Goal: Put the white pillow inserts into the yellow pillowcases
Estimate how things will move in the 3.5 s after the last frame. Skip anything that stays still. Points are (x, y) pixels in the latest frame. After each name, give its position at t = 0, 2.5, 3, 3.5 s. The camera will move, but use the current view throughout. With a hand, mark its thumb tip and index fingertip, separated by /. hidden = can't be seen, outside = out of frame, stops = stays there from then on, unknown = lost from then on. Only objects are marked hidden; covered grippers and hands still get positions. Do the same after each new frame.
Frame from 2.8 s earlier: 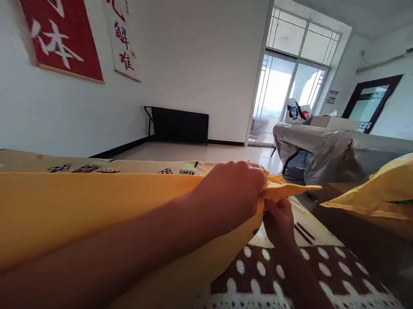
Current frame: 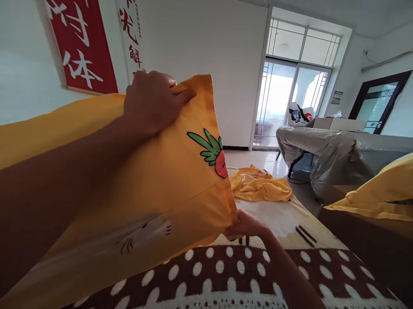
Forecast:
yellow pillowcase with white pillow insert: (123, 193) (149, 180) (163, 205) (164, 197)
right hand: (226, 236)/(223, 230) (237, 207)/(238, 211) (226, 216)/(221, 217) (212, 238)/(213, 235)

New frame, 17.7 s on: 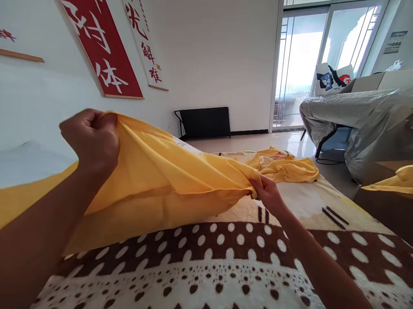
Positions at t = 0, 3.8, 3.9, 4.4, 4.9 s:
yellow pillowcase with white pillow insert: (155, 185) (192, 235) (190, 242) (189, 240) (187, 239)
left hand: (113, 118)/(107, 129) (121, 226)/(119, 236) (113, 237)/(105, 252) (155, 202)/(168, 195) (145, 209)/(147, 208)
right hand: (246, 183)/(248, 190) (312, 232)/(313, 237) (315, 241)/(315, 242) (241, 209)/(234, 194) (248, 187)/(255, 191)

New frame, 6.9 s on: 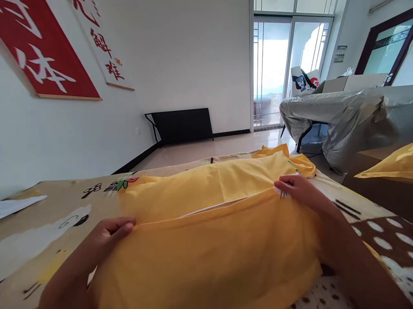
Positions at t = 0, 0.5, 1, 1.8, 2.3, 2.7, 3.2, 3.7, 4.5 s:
yellow pillowcase with white pillow insert: (213, 232) (211, 228) (199, 162) (203, 185) (201, 186) (203, 183) (196, 186) (198, 184) (193, 185)
right hand: (274, 186)/(288, 192) (279, 189)/(284, 193) (287, 190)/(285, 196) (271, 211)/(273, 211) (269, 200)/(271, 209) (277, 191)/(284, 200) (278, 202)/(287, 211) (288, 207)/(293, 214) (285, 207)/(292, 214)

